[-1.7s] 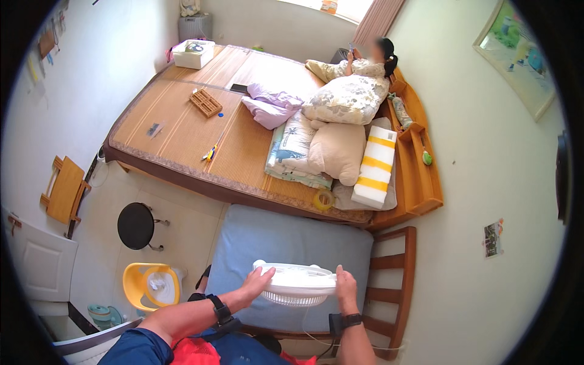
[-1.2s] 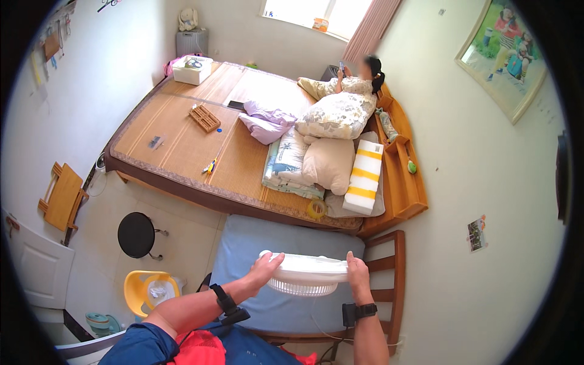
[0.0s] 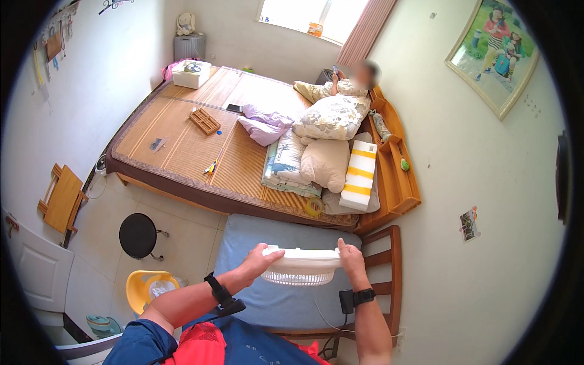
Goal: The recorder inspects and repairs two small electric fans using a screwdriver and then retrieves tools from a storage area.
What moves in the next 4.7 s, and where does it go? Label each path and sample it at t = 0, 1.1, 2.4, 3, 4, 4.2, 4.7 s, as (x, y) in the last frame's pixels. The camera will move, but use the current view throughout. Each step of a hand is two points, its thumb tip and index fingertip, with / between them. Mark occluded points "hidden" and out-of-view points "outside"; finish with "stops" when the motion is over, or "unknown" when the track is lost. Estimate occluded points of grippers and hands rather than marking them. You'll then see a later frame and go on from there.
white box fan: (300, 266) (299, 272) (295, 294) (293, 294) (298, 296) (295, 302) (297, 293)
left hand: (281, 251)/(274, 251) (281, 257)/(270, 254) (281, 278)/(279, 278) (282, 278)/(281, 279) (285, 278)/(284, 282) (282, 281)/(278, 280) (287, 292)/(276, 273)
right hand: (340, 240)/(341, 249) (337, 249)/(339, 256) (325, 278)/(329, 284) (322, 279)/(326, 285) (327, 280)/(327, 286) (333, 286)/(331, 291) (343, 308)/(335, 313)

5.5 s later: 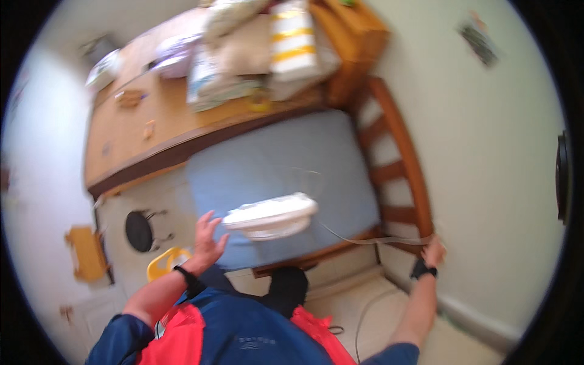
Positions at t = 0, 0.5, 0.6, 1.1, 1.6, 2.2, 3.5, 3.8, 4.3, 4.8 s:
left hand: (230, 235)/(224, 219) (201, 259)/(195, 254) (194, 260)/(189, 256) (181, 241)/(179, 238) (149, 242)/(152, 242) (145, 267)/(149, 269) (149, 255)/(156, 255) (139, 245)/(146, 246) (114, 249)/(114, 249) (93, 258)/(93, 258)
right hand: (436, 235)/(433, 240) (447, 223)/(442, 228) (432, 230)/(432, 237) (375, 242)/(374, 248) (298, 234)/(300, 236) (232, 201)/(238, 199) (97, 137)/(100, 136) (89, 139)/(92, 137) (79, 144)/(82, 144) (67, 182)/(70, 181)

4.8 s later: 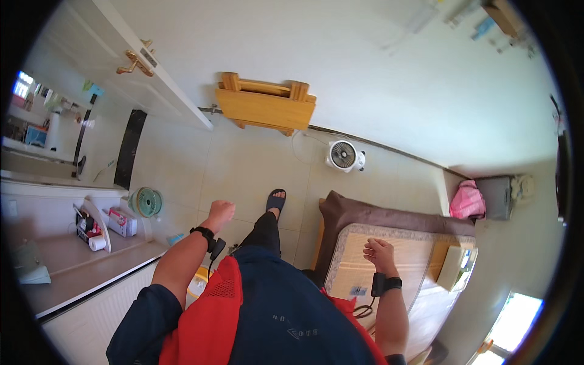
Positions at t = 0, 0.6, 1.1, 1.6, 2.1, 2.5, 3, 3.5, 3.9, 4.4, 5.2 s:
mint green desk fan: (145, 202) (145, 202) (145, 202) (145, 202) (145, 202) (145, 202) (148, 200) (150, 200) (147, 198) (131, 207) (169, 303)
left hand: (233, 207)/(232, 210) (201, 222)/(204, 224) (164, 249)/(170, 249) (119, 232)/(127, 234) (122, 215)/(130, 220) (133, 207)/(139, 216) (138, 196)/(142, 212) (142, 196)/(144, 210) (139, 197)/(141, 210) (122, 206)/(123, 225) (168, 311)/(195, 333)
right hand: (370, 239)/(368, 240) (313, 133)/(315, 137) (172, 136)/(181, 132) (102, 163)/(114, 154) (114, 179)/(126, 171) (134, 184)/(149, 176) (146, 190)/(158, 189) (146, 195)/(153, 197) (149, 194)/(155, 194) (140, 192)/(147, 191) (147, 269)/(168, 267)

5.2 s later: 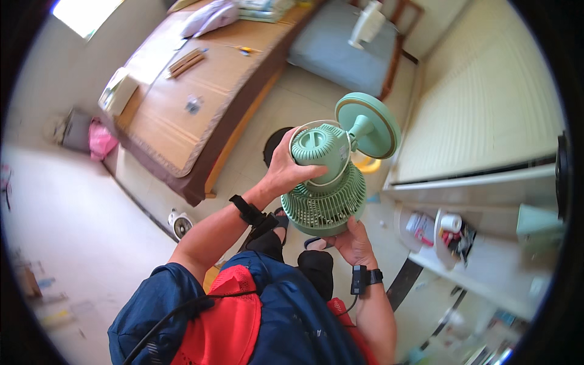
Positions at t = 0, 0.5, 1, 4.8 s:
mint green desk fan: (330, 173) (191, 161) (155, 174) (208, 115)
left hand: (326, 169)/(312, 126) (161, 172)/(146, 142) (137, 208)/(110, 186) unknown
right hand: (349, 218)/(334, 206) (246, 188)/(243, 164) (215, 197)/(204, 162) (238, 105)/(228, 97)

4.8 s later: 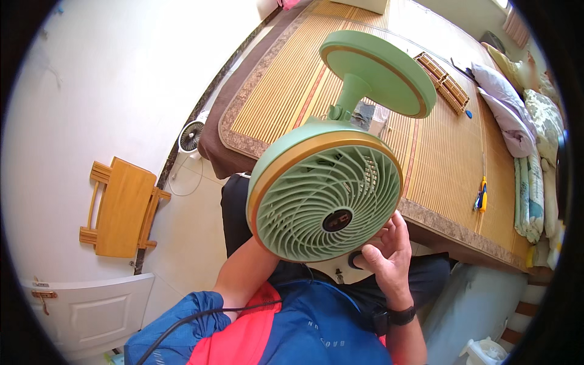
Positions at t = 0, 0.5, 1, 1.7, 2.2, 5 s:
mint green desk fan: (333, 169) (329, 158) (343, 147) (370, 119) (395, 115) (406, 113)
right hand: (363, 246)/(388, 204) (359, 223)/(378, 181) (371, 212)/(384, 179) (384, 168)/(381, 158) (400, 165)/(422, 146) (514, 156)/(512, 151)

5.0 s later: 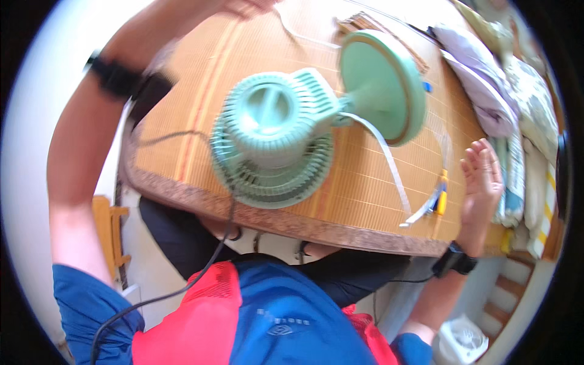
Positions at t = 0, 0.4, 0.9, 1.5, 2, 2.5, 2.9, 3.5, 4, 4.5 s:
mint green desk fan: (287, 128) (266, 127) (265, 148) (274, 164) (284, 153) (286, 157) (290, 160) (292, 156) (285, 155) (284, 149)
yellow and blue screwdriver: (443, 187) (436, 173) (459, 194) (476, 237) (358, 330) (236, 295) (218, 290) (201, 318) (494, 180) (453, 193)
left hand: (240, 7)/outside (231, 157)/(239, 84) (244, 194)/(223, 142) (268, 253)/(273, 226) (264, 225)/(253, 207) (263, 217)/(251, 207) (263, 217)/(251, 206) (263, 212)/(252, 194) (262, 203)/(241, 161) (252, 195)/(242, 155)
right hand: (484, 153)/(481, 141) (431, 185)/(443, 180) (468, 199)/(474, 197) (496, 236)/(511, 225) (398, 317)/(462, 278) (298, 284)/(341, 256) (286, 275)/(317, 257) (286, 289)/(313, 285) (504, 204)/(504, 199) (455, 202)/(458, 201)

